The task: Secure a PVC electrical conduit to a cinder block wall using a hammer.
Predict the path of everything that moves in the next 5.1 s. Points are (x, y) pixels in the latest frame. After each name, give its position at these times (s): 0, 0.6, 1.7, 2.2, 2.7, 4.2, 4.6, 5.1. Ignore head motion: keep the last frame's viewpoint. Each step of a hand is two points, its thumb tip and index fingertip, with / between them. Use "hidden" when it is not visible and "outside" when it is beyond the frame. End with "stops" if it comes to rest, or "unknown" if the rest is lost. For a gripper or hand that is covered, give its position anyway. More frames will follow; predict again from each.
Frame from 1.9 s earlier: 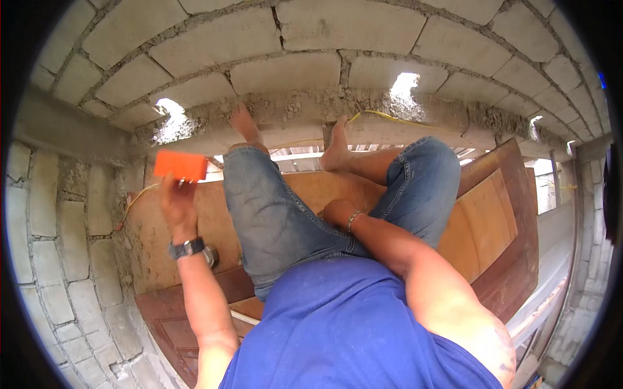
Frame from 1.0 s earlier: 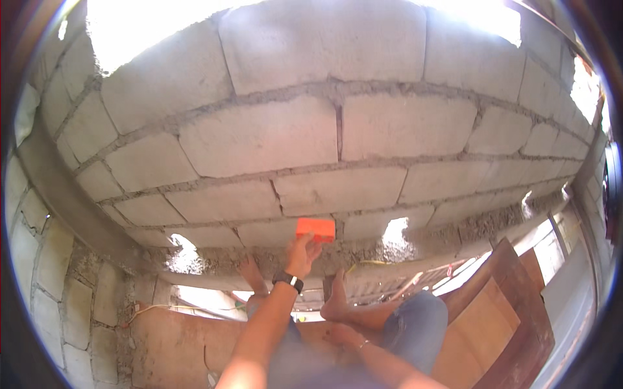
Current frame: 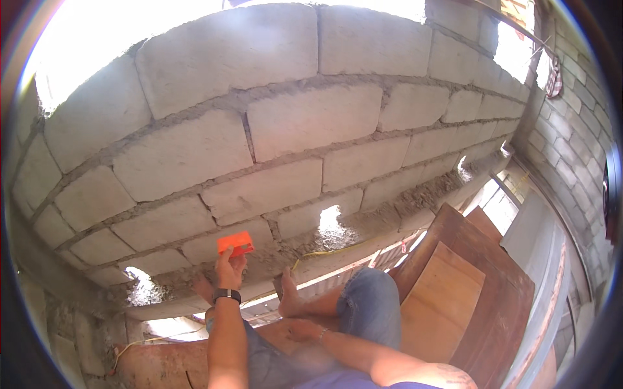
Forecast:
orange plastic electrical box: (236, 244) (239, 242) (247, 216) (243, 205) (244, 204) (199, 228) outside outside
left hand: (230, 247)/(231, 247) (236, 245)/(236, 244) (243, 219)/(244, 220) (240, 205)/(242, 209) (240, 204)/(241, 210) (189, 235)/(192, 231) outside outside
right hand: (286, 336)/(289, 329) (293, 342)/(292, 335) (289, 341)/(293, 335) (289, 341)/(295, 338) (288, 342)/(294, 339) (280, 328)/(285, 328) (279, 381)/outside (269, 324)/(267, 326)

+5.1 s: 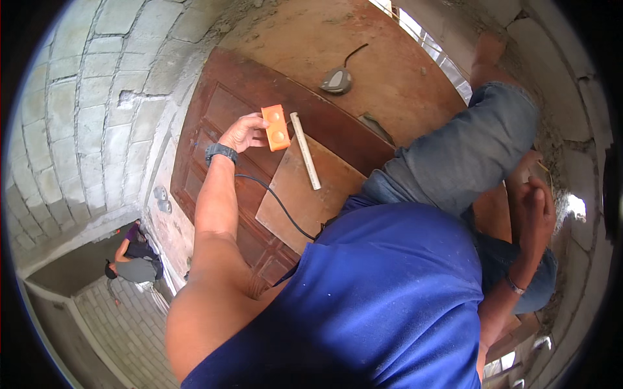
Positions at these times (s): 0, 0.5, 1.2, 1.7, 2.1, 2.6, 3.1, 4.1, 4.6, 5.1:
orange plastic electrical box: (275, 127) (305, 141) (308, 143) (312, 77) (549, 197) (580, 161) hidden hidden hidden hidden
short white PVC pipe with nail: (305, 151) (305, 151) (303, 149) (342, 87) (548, 210) (551, 234) (526, 212) (519, 200) (521, 210) (518, 203)
left hand: (267, 122)/(274, 117) (303, 130)/(308, 126) (314, 139)/(310, 130) (298, 76)/(314, 44) (560, 189)/(560, 180) (585, 151)/(579, 152) unknown
right hand: (540, 191)/(529, 180) (478, 178)/(477, 175) (482, 177)/(481, 172) (516, 171)/(506, 161) (568, 179)/(549, 155) (569, 236)/(566, 219) (534, 188)/(524, 192) (524, 179)/(521, 181) (528, 189)/(523, 190) (519, 178)/(517, 179)

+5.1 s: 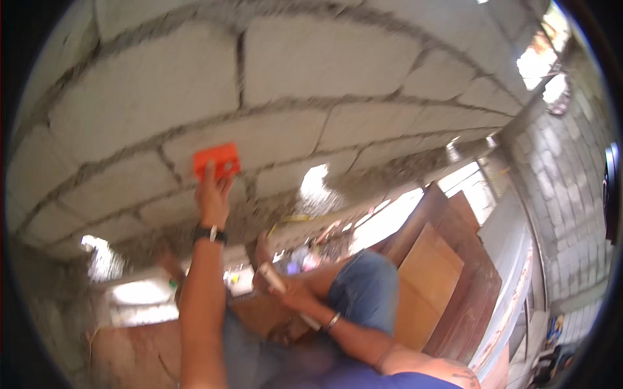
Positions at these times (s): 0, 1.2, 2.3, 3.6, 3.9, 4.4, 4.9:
short white PVC pipe with nail: (290, 297) (264, 179) (270, 180) (278, 202) (269, 203) (286, 216) (277, 206)
left hand: (210, 164)/(215, 164) (218, 157)/(222, 161) stops
right hand: (270, 288)/(275, 282) (261, 158)/(257, 178) (265, 164)/(265, 179) (264, 184)/(272, 193) (251, 193)/(264, 193) (284, 191)/(281, 211) (258, 183)/(267, 193)

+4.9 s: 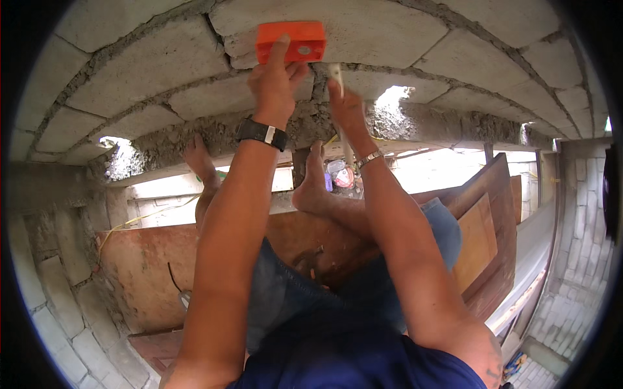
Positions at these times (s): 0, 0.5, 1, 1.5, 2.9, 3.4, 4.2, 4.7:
orange plastic electrical box: (290, 42) (259, 248) (253, 340) (296, 71) (276, 57) (164, 108) (180, 97) (182, 102)
short white PVC pipe with nail: (344, 117) (296, 212) (264, 232) (355, 207) (330, 155) (289, 89) (299, 136) (295, 120)
left hand: (284, 41)/(285, 49) (217, 233)/(247, 182) (226, 319)/(229, 252) (284, 74)/(288, 75) (265, 55)/(265, 62) (144, 121)/(164, 111) (155, 120)/(174, 110) (151, 119)/(173, 107)
right hand: (327, 83)/(333, 98) (289, 172)/(286, 183) (258, 224)/(253, 217) (363, 174)/(346, 178) (343, 120)/(318, 140) (287, 45)/(284, 73) (281, 113)/(293, 118) (279, 95)/(293, 100)

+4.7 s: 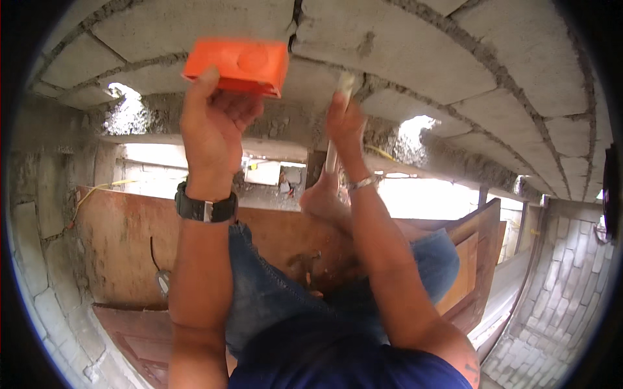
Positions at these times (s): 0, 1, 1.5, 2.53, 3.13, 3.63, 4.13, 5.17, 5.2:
orange plastic electrical box: (237, 67) (268, 78) (358, 291) (170, 379) (193, 388) (193, 388) hidden hidden hidden
short white PVC pipe with nail: (338, 124) (317, 183) (374, 241) (158, 338) (150, 364) (108, 255) (322, 123) (317, 80) (317, 80)
claw hammer: (307, 268) (307, 268) (307, 268) (307, 268) (307, 268) (307, 268) (319, 249) (364, 172) (365, 173)
left hand: (206, 73)/(228, 69) (242, 86)/(264, 72) (344, 305)/(371, 249) (173, 330)/(156, 332) (151, 353)/(148, 356) (118, 271)/(110, 250) (326, 140)/(319, 119) (317, 99)/(294, 107) (317, 99)/(294, 108)
right hand: (333, 94)/(338, 103) (320, 146)/(314, 167) (400, 208)/(379, 200) (305, 222)/(312, 220) (302, 226)/(312, 226) (310, 261)/(310, 253) (300, 271)/(289, 263) (343, 187)/(351, 178) (344, 186)/(354, 177)

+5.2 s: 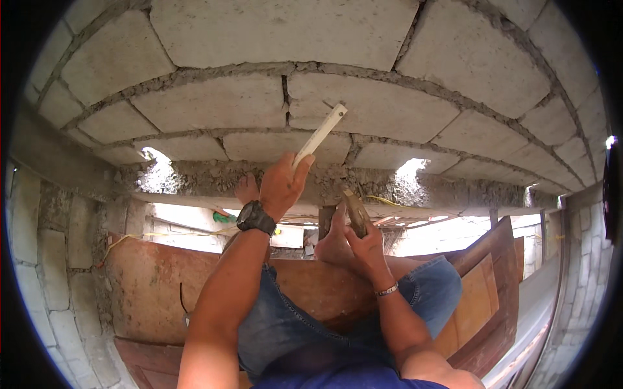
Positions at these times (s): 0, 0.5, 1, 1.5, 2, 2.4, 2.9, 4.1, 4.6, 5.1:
claw hammer: (357, 214) (361, 214) (358, 209) (315, 234) (339, 140) (334, 140) (328, 215) (393, 176) (364, 146) (359, 139)
left hand: (311, 161)/(296, 170) (312, 161)/(296, 168) (313, 156)/(307, 169) (319, 159)/(313, 171) (327, 159)/(319, 173) (319, 157)/(310, 173) (312, 158)/(305, 168) (326, 154)/(311, 167) (319, 155)/(301, 164) (319, 156)/(306, 167)
right hand: (344, 229)/(353, 221) (345, 231)/(353, 222) (346, 215)/(357, 197) (334, 202)/(344, 184) (348, 170)/(356, 161) (342, 175)/(353, 167) (328, 186)/(341, 163) (365, 205)/(370, 205) (350, 165)/(356, 168) (347, 168)/(355, 167)

